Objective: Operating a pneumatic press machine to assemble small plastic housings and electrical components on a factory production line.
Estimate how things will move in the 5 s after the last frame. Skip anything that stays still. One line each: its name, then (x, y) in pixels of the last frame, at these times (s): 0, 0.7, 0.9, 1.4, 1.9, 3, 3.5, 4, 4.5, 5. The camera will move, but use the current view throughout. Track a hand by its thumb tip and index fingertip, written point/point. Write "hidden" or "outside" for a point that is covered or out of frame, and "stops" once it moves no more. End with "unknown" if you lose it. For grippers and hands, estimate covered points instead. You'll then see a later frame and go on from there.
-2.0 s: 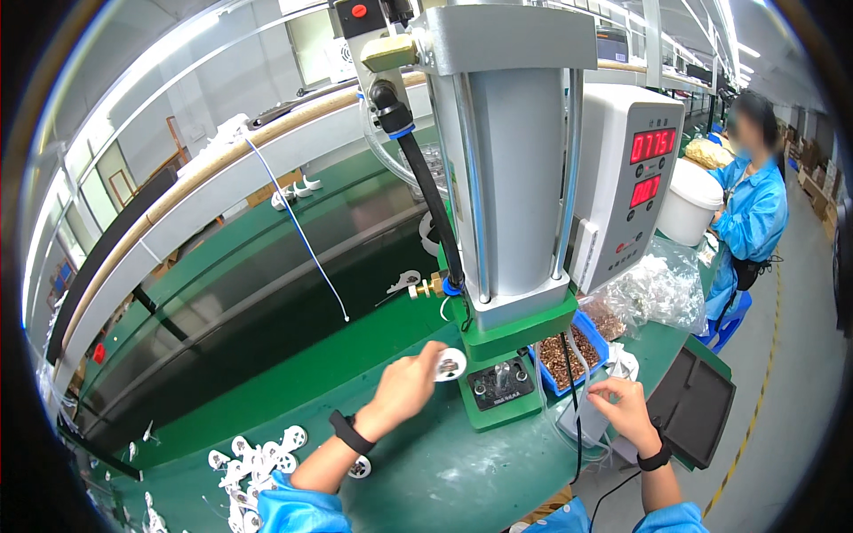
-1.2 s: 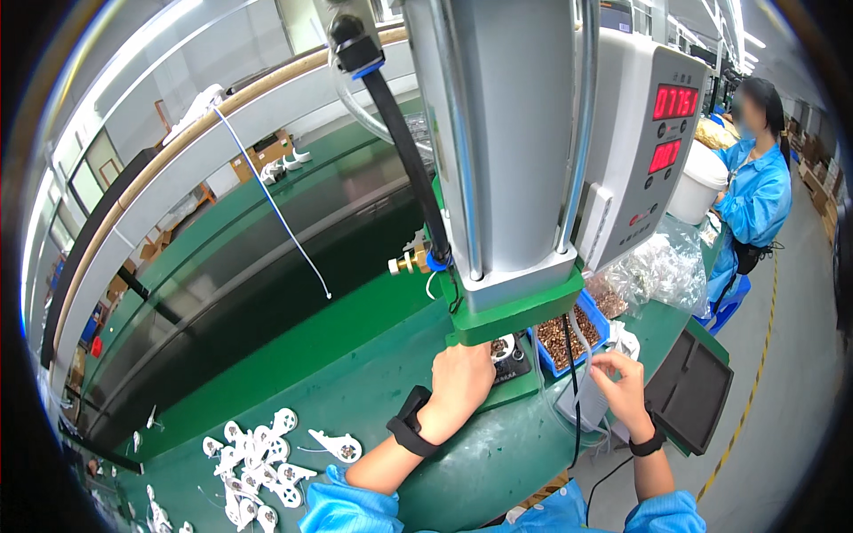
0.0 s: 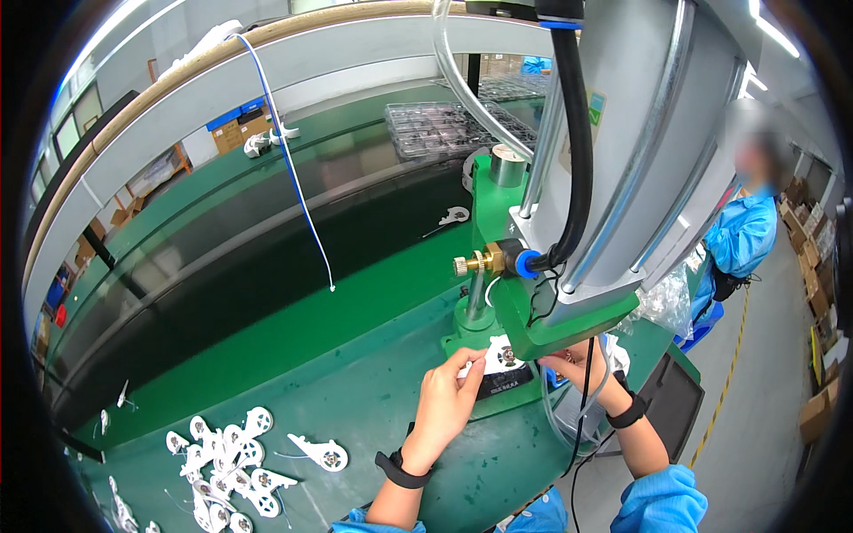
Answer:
white plastic housing with wire: (503, 356) (492, 352) (498, 352) (487, 359) (454, 342) (414, 262) stops
white plastic housing with wire: (325, 454) (325, 454) (325, 454) (325, 454) (325, 454) (512, 360) (505, 361) (501, 357) stops
left hand: (483, 363)/(478, 364) (485, 365)/(481, 363) (484, 367)/(480, 367) (485, 363)/(482, 359) (452, 342)/(465, 339) (492, 355)/(482, 358) (483, 347)/(476, 351) (482, 360)/(477, 346) (481, 360)/(477, 362) (482, 358)/(478, 359)
right hand: (539, 363)/(539, 352) (571, 360)/(571, 339) (586, 387)/(590, 367) (554, 352)/(551, 330) (555, 344)/(555, 328) (581, 375)/(583, 368) (582, 380)/(585, 374) (583, 380)/(586, 374) (551, 360)/(549, 348) (521, 353)/(521, 341)

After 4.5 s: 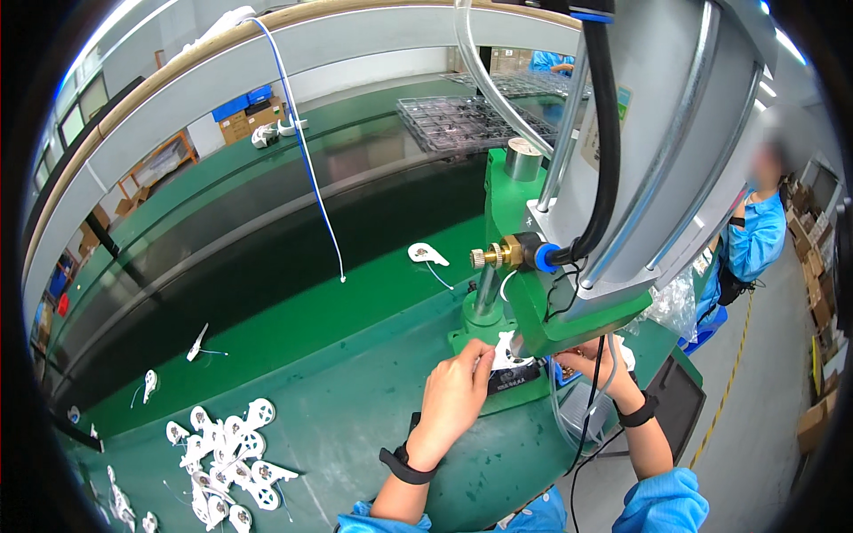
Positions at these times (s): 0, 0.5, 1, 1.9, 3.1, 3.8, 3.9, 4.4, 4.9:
white plastic housing with wire: (509, 353) (509, 349) (510, 351) (506, 351) (412, 240) stops
white plastic housing with wire: (197, 344) (197, 344) (197, 344) (197, 344) (289, 313) (557, 368) (564, 366) (553, 363) (546, 360)
left hand: (488, 356)/(484, 358) (489, 354)/(485, 355) (487, 356)/(481, 358) (490, 355)/(486, 349) (293, 308)/(279, 295) (498, 355)/(499, 332) (490, 343)/(496, 333) (489, 349)/(490, 348) (478, 350)/(474, 331)
right hand: (558, 358)/(555, 346) (528, 350)/(527, 338) (553, 351)/(551, 339) (559, 344)/(555, 327) (589, 365)/(593, 357) (593, 382)/(595, 376) (592, 383)/(594, 377) (584, 387)/(586, 381) (575, 386)/(576, 382)

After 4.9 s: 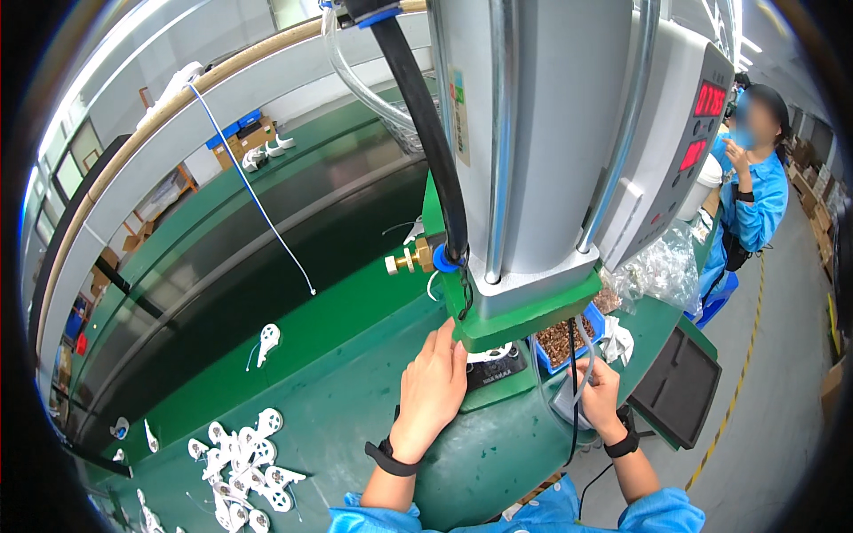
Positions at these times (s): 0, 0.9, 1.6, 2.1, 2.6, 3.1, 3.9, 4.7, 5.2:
white plastic housing with wire: (488, 353) (467, 349) (463, 355) (460, 351) (455, 349) (322, 295) (367, 253) stops
white plastic housing with wire: (268, 338) (268, 338) (268, 338) (268, 338) (268, 338) (268, 338) (397, 298) (493, 347) (489, 348)
left hand: (460, 346)/(455, 327) (469, 347)/(470, 346) (471, 347)/(472, 349) (469, 347)/(466, 350) (471, 348)/(468, 351) (324, 307)/(299, 310) (399, 300)/(397, 278) (479, 353)/(480, 323) (479, 355)/(469, 333)
right hand: (573, 372)/(574, 369) (512, 353)/(513, 347) (536, 345)/(538, 334) (569, 326)/(571, 308) (549, 327)/(549, 315) (563, 326)/(569, 319) (592, 348)/(596, 342) (586, 365)/(586, 356) (575, 370)/(579, 365)

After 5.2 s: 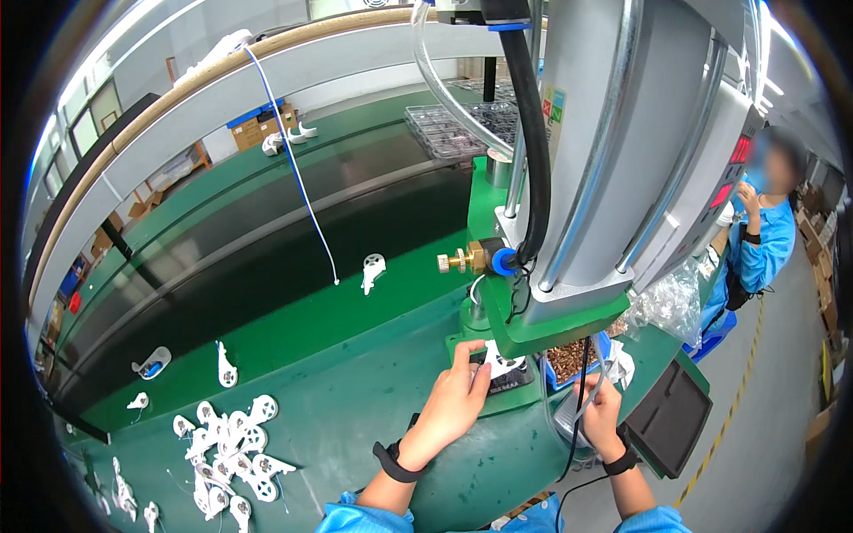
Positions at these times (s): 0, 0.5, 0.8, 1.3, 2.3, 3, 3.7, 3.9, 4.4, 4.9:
white plastic housing with wire: (501, 358) (502, 355) (500, 354) (500, 354) (510, 352) (420, 266) hidden hidden hidden hidden
white plastic housing with wire: (225, 369) (225, 369) (225, 369) (225, 369) (225, 369) (341, 352) (429, 333) (510, 364) (511, 363) (502, 362)
left hand: (488, 365)/(480, 342) (488, 364)/(487, 344) (485, 361)/(489, 342) (484, 359)/(487, 347) (488, 359)/(492, 341) (344, 305)/(343, 275) (417, 328)/(412, 310) (491, 346)/(490, 335) (494, 350)/(496, 333) (485, 361)/(477, 346)
right hand: (576, 389)/(580, 385) (554, 372)/(554, 361) (529, 363)/(528, 351) (530, 358)/(531, 342) (555, 345)/(553, 331) (584, 354)/(589, 345) (605, 369)/(607, 362) (597, 370)/(601, 364) (588, 384)/(593, 377) (584, 379)/(587, 373)

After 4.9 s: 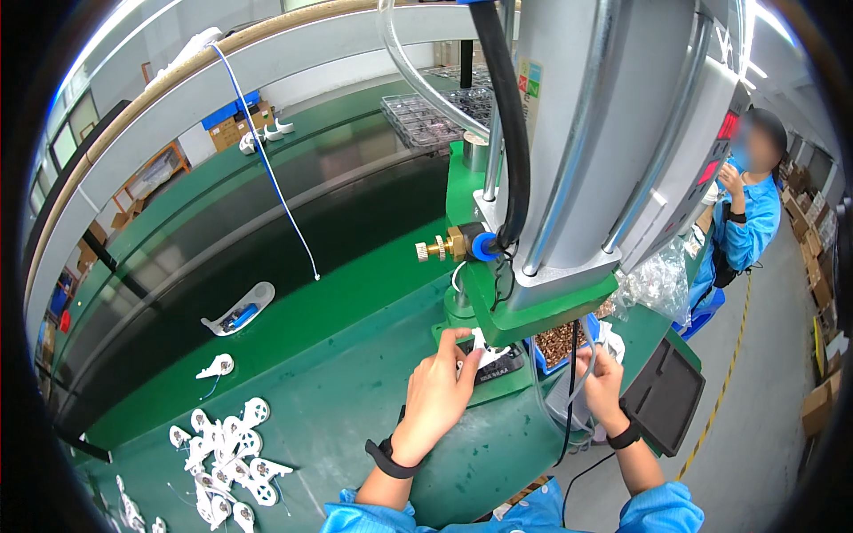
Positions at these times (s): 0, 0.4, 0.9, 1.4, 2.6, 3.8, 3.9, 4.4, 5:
white plastic housing with wire: (489, 350) (478, 349) (470, 343) (467, 345) (453, 350) (425, 224) stops
white plastic housing with wire: (219, 365) (219, 365) (219, 365) (219, 365) (219, 365) (465, 348) (479, 350) (480, 349) (472, 349)
left hand: (472, 350)/(462, 335) (474, 355)/(471, 343) (466, 345)/(466, 340) (470, 343)/(465, 343) (471, 348)/(473, 341) (483, 350)/(465, 316) (497, 350)/(478, 321) (502, 357)/(476, 325) (492, 359)/(463, 352)
right hand: (573, 362)/(576, 356) (545, 352)/(545, 344) (509, 341)/(506, 326) (506, 341)/(499, 331) (542, 333)/(541, 317) (569, 361)/(568, 349) (574, 363)/(572, 352) (571, 361)/(573, 353) (567, 358)/(570, 352)

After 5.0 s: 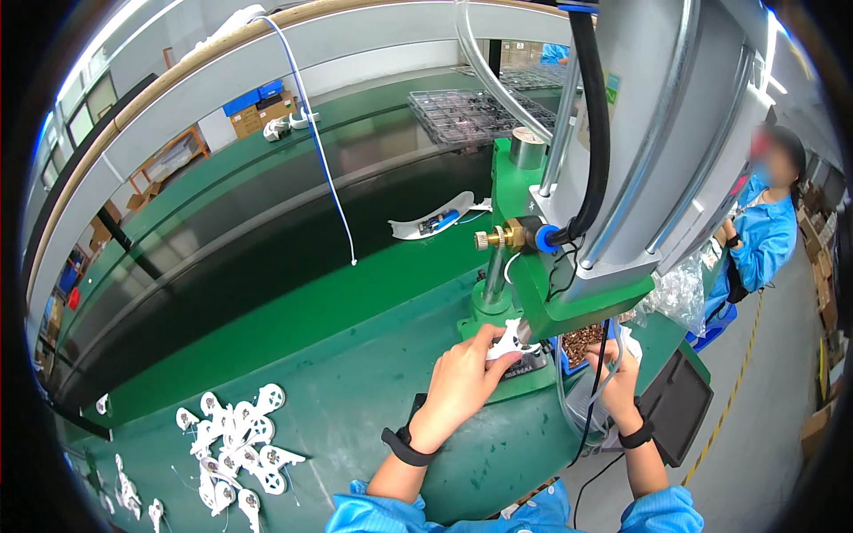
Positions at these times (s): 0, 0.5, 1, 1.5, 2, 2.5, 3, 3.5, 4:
white plastic housing with wire: (509, 341) (515, 339) (515, 338) (519, 338) (518, 339) (478, 297) (407, 261) stops
white plastic housing with wire: (269, 398) (269, 398) (269, 398) (269, 398) (269, 398) (269, 398) (259, 408) (358, 319) (423, 445)
left hand: (520, 355)/(492, 346) (517, 355)/(491, 350) (516, 355)/(501, 342) (517, 356)/(500, 338) (512, 356)/(504, 338) (445, 310)/(453, 301) (309, 369)/(285, 355) (361, 339)/(353, 321) (414, 448)/(418, 433)
right hand: (589, 359)/(592, 353) (552, 349)/(550, 337) (535, 343)/(536, 332) (598, 363)/(602, 352) (568, 341)/(565, 318) (576, 333)/(575, 323) (590, 332)/(593, 323) (597, 337)/(599, 327) (604, 338)/(603, 330)

